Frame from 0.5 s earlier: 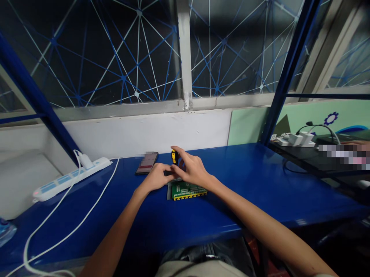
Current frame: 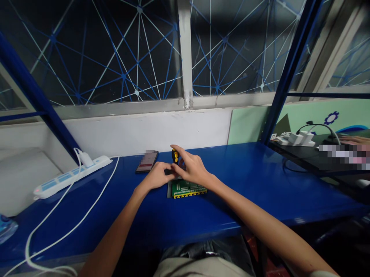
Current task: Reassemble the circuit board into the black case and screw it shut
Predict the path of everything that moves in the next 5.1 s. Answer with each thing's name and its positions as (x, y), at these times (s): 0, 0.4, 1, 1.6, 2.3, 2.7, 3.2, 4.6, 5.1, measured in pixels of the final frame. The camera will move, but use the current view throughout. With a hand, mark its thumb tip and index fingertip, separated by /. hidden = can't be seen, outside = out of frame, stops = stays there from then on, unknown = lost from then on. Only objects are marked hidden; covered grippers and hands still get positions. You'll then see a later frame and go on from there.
black and yellow screwdriver: (175, 158) (174, 157) (175, 157) (175, 157) (175, 158) (175, 158) (176, 158) (211, 160) (213, 166)
left hand: (177, 174)/(177, 176) (176, 174)/(177, 176) (176, 175)/(180, 178) (178, 176)/(179, 178) (176, 175)/(179, 178) (176, 175)/(176, 181) (177, 175)/(178, 180) (182, 179)/(184, 180) (183, 177)/(184, 180)
right hand: (176, 166)/(172, 146) (176, 166)/(172, 146) (176, 165)/(172, 146) (176, 165)/(171, 146) (175, 166)/(171, 146) (176, 166)/(171, 147) (174, 167)/(173, 147) (208, 160)/(206, 151) (207, 161)/(208, 154)

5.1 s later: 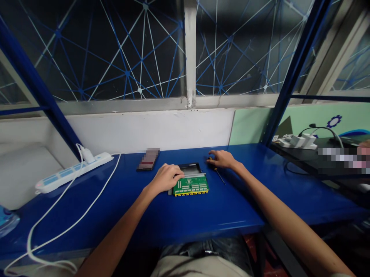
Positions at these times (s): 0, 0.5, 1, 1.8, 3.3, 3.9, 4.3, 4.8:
black and yellow screwdriver: (214, 166) (220, 178) (220, 178) (220, 178) (220, 178) (220, 178) (220, 178) hidden
green circuit board: (191, 185) (191, 181) (188, 170) (184, 169) (183, 169) (182, 169) (182, 173) hidden
black case: (190, 168) (190, 168) (188, 160) (184, 163) (183, 163) (183, 163) (183, 166) (184, 170)
left hand: (184, 175)/(185, 179) (183, 170)/(186, 171) (176, 162)/(177, 159) (170, 165)/(171, 162) (170, 165)/(171, 163) (169, 165)/(171, 163) (170, 170)/(169, 167) (173, 178)/(176, 170)
right hand: (208, 161)/(209, 154) (201, 175)/(203, 174) (199, 165)/(201, 163) (196, 165)/(197, 162) (196, 164)/(195, 161) (196, 165)/(195, 161) (198, 168)/(197, 164) (201, 172)/(199, 168)

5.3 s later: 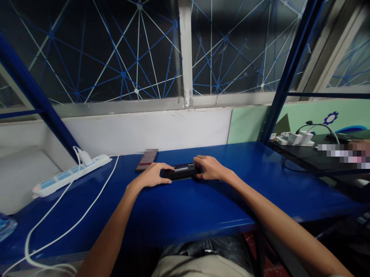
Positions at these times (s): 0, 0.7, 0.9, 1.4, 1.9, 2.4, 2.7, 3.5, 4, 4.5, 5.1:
left hand: (171, 182)/(174, 171) (172, 183)/(175, 172) (171, 181)/(175, 172) (172, 183)/(175, 175) (166, 184)/(167, 171) stops

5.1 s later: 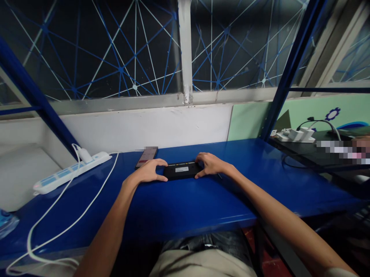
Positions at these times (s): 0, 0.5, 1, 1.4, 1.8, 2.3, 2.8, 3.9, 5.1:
black and yellow screwdriver: hidden hidden hidden hidden hidden (209, 161) (208, 146) (207, 143) (204, 144)
left hand: (167, 180)/(169, 166) (168, 179)/(168, 167) (168, 179)/(168, 167) (168, 179)/(171, 164) (174, 180)/(175, 162) (187, 181)/(186, 164) (196, 180)/(193, 164) (197, 172)/(196, 166) (194, 168)/(195, 171)
right hand: (196, 179)/(196, 164) (196, 179)/(197, 165) (196, 179)/(197, 164) (197, 178)/(194, 161) (192, 179)/(189, 162) (203, 160)/(210, 158) (205, 142)/(208, 145) (206, 140)/(208, 142) (203, 141)/(204, 142)

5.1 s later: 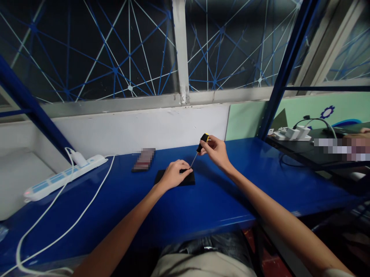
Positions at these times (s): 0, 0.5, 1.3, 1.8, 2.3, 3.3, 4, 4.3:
black and yellow screwdriver: (201, 145) (203, 144) (207, 139) (207, 140) stops
black case: (178, 178) (178, 177) (182, 165) stops
left hand: (192, 170)/(193, 172) (197, 187)/(196, 160) (191, 173)/(189, 150) stops
right hand: (201, 142)/(201, 143) (204, 141)/(204, 135) (209, 136)/(213, 129) (208, 137)/(212, 130) (208, 137)/(211, 132) (206, 138)/(210, 132) stops

